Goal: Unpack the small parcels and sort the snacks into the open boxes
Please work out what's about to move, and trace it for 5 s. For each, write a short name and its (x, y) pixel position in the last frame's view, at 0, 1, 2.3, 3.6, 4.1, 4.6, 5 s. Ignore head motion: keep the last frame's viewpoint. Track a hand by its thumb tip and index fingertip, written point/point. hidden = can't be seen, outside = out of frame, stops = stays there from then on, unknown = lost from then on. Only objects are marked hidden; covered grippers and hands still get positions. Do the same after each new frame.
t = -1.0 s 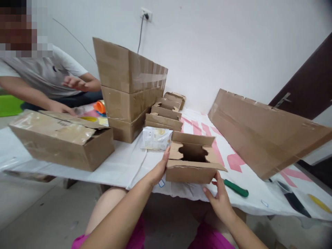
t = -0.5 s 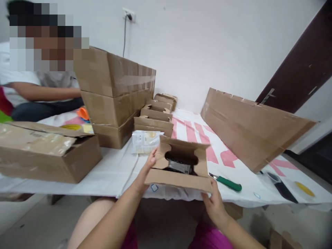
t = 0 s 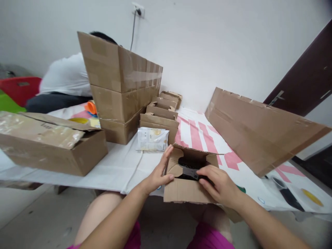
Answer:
small open cardboard box: (191, 176) (189, 169) (196, 176) (151, 161) (144, 152) (155, 134) (158, 129)
small green and white snack carton: (190, 173) hidden (216, 152) (200, 176) (188, 181) stops
left hand: (174, 176)/(173, 148) (177, 173)/(169, 144) (203, 157)/(207, 138) (146, 166)/(159, 157) (139, 177)/(142, 169) (156, 151)/(153, 146) (170, 146)/(165, 142)
right hand: (204, 179)/(199, 174) (188, 168)/(184, 164) (215, 159)/(214, 141) (202, 183)/(204, 173) (192, 188)/(193, 177) stops

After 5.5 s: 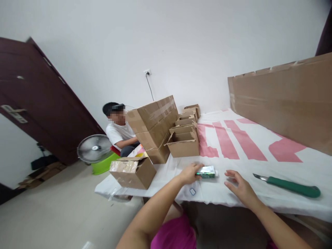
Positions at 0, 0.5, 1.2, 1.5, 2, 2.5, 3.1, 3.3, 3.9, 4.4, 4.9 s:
small green and white snack carton: (206, 172) (182, 157) stops
small taped cardboard parcel: (133, 172) (133, 172) (134, 173) (134, 173) (135, 173) (177, 177) (223, 179) (224, 179) (223, 178) (221, 177) (220, 176)
green utility knife: (288, 185) (288, 185) (288, 185) (288, 185) (288, 185) (288, 185) (288, 185) (280, 184) (197, 163) (244, 168) (249, 178)
left hand: (200, 179)/(204, 166) (171, 164)/(169, 154) (130, 171)/(129, 164) (134, 180)/(127, 163) (133, 180)/(132, 165) (177, 184)/(174, 169) (227, 186)/(218, 170) (225, 185)/(216, 169) (223, 184)/(216, 172) (220, 183)/(215, 170) (197, 166)/(195, 159)
right hand: (226, 181)/(226, 172) (227, 180)/(226, 177) (225, 184)/(225, 183) (225, 184)/(225, 184) (225, 184)/(224, 184) (227, 181)/(226, 180) (257, 174)/(256, 171) (280, 186)/(274, 178) (212, 164)/(202, 160) (265, 169)/(245, 165) (272, 179)/(264, 174)

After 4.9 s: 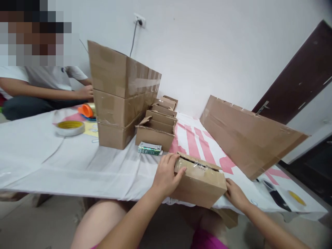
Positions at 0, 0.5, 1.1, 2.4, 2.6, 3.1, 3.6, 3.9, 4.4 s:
green utility knife: (227, 186) (232, 197) stops
left hand: (182, 166)/(181, 158) (181, 164)/(179, 164) (181, 166)/(180, 166) (184, 174)/(182, 168) (184, 180)/(187, 163) stops
right hand: (224, 186)/(219, 181) (224, 161)/(220, 158) (205, 164)/(199, 160) (201, 164)/(200, 166) (199, 171)/(197, 172) (200, 165)/(198, 167) (205, 160)/(203, 161) (224, 155)/(219, 154) (200, 159)/(200, 159)

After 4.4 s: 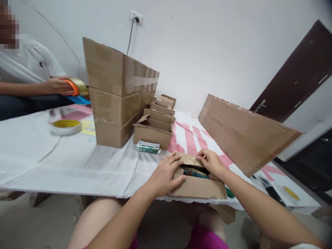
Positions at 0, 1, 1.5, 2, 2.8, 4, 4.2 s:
left hand: (183, 177)/(185, 163) (171, 156)/(174, 154) (185, 186)/(184, 160) (184, 186)/(183, 154) (184, 182)/(183, 158) (184, 193)/(178, 150) (183, 190)/(175, 148)

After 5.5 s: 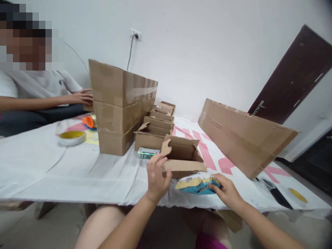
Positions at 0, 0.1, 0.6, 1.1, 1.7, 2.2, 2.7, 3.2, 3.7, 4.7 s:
blue and yellow snack packet: (198, 184) (200, 191) (202, 199) (209, 139) (218, 181) (189, 185) (188, 182) (188, 182) (187, 182) (185, 183)
left hand: (170, 171)/(169, 158) (185, 188)/(185, 171) (191, 217)/(188, 187) (201, 141)/(194, 130) (205, 189)/(201, 169) (174, 185)/(172, 179) (154, 154)/(153, 152) (162, 165)/(162, 157) (163, 165)/(162, 160) (157, 164)/(151, 163)
right hand: (210, 183)/(208, 180) (206, 189)/(204, 185) (211, 206)/(209, 190) (221, 142)/(219, 140) (223, 180)/(219, 174) (197, 179)/(198, 178) (196, 180)/(198, 178) (197, 180)/(198, 177) (197, 180)/(198, 176) (198, 180)/(203, 175)

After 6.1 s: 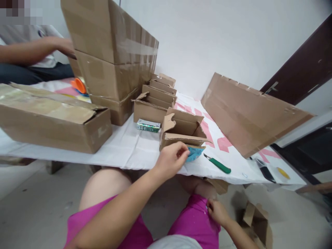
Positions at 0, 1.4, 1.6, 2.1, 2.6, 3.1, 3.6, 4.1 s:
small taped cardboard parcel: (183, 131) (152, 124) (151, 123) (151, 124) (152, 117) (151, 105) (153, 107) (153, 107)
blue and yellow snack packet: (194, 153) (152, 148) (157, 148) (156, 148) (156, 137) (153, 120) stops
left hand: (187, 152)/(188, 154) (138, 142)/(118, 116) (139, 139)/(118, 115) (154, 155)/(153, 137) (154, 140)/(152, 128) (151, 125)/(151, 115) (152, 142)/(157, 130) (95, 137)/(79, 121)
right hand: (209, 207)/(208, 209) (163, 149)/(172, 139) (164, 150)/(171, 142) (164, 151)/(170, 144) (164, 150)/(174, 138) (166, 151)/(169, 143) (167, 150)/(167, 146) (163, 153)/(160, 150)

